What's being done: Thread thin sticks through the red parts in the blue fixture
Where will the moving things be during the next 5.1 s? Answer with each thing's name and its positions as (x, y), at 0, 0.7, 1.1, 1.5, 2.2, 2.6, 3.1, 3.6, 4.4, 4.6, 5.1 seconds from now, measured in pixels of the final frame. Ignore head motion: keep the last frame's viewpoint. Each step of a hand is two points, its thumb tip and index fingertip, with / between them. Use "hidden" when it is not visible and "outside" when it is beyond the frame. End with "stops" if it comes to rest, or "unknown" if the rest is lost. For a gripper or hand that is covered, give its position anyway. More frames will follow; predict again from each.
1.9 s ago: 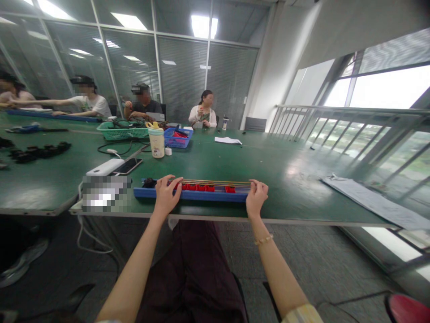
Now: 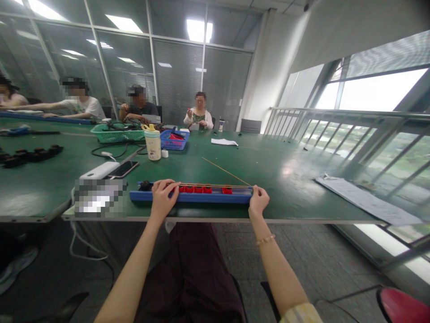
thin brass stick: (230, 172) (237, 182) (236, 184) stops
left hand: (177, 188)/(180, 184) (177, 188)/(180, 184) (177, 188)/(180, 184) (177, 188)/(181, 184) (176, 188)/(180, 183) (176, 188)/(180, 184) (175, 187)/(178, 182) (169, 185)/(171, 182) (172, 185)/(173, 182) (173, 186)/(174, 183) (176, 187)/(176, 182)
right hand: (257, 185)/(253, 187) (268, 186)/(264, 187) (265, 192)/(260, 191) (264, 195)/(258, 192) (259, 186)/(255, 185) (248, 186)/(247, 187) (248, 186)/(246, 190) (250, 185)/(247, 190) (251, 184)/(247, 190) stops

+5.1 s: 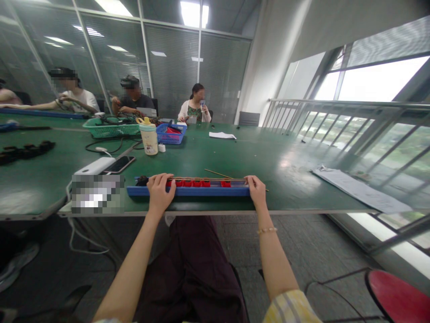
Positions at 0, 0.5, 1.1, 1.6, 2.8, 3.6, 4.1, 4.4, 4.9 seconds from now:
thin brass stick: (210, 178) (211, 178) (211, 177) (212, 178) (214, 178) (239, 174) (238, 176) stops
right hand: (249, 177)/(244, 180) (250, 177)/(246, 177) (251, 178)/(248, 176) (254, 178)/(252, 175) (254, 177)/(251, 182) (271, 181)/(267, 184) (265, 180)/(263, 186) (262, 185)/(261, 188) (257, 188)/(254, 187)

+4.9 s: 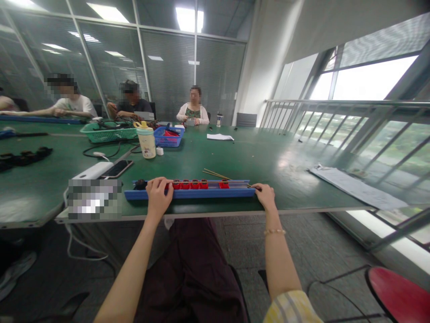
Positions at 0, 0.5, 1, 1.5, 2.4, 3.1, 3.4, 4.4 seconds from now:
thin brass stick: (209, 180) (209, 180) (209, 180) (209, 180) (209, 181) (210, 180) (212, 181) (223, 180)
right hand: (255, 189)/(252, 188) (261, 188)/(255, 187) (263, 180)/(259, 177) (240, 181)/(240, 183) (242, 182)/(239, 184) (245, 181)/(242, 184) (250, 181)/(246, 183) (260, 178)/(257, 179)

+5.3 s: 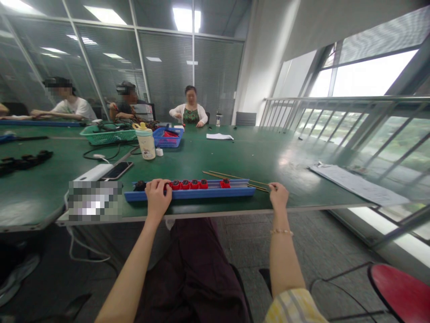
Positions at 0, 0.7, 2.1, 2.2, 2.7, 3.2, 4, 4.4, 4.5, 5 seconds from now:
thin brass stick: (233, 180) (233, 180) (236, 178) (237, 178) (239, 179) (244, 176) (210, 176) (206, 180) stops
thin brass stick: (233, 180) (233, 180) (236, 178) (237, 178) (238, 179) (244, 176) (210, 174) (205, 179) stops
thin brass stick: (241, 179) (237, 179) (237, 177) (238, 177) (242, 177) (248, 172) (215, 168) (210, 172) stops
right hand: (271, 185)/(268, 186) (263, 190)/(262, 188) (267, 189)/(264, 188) (267, 188)/(264, 187) (264, 187)/(263, 189) (273, 182)/(270, 184) (248, 175)/(246, 179) (242, 177)/(240, 181) stops

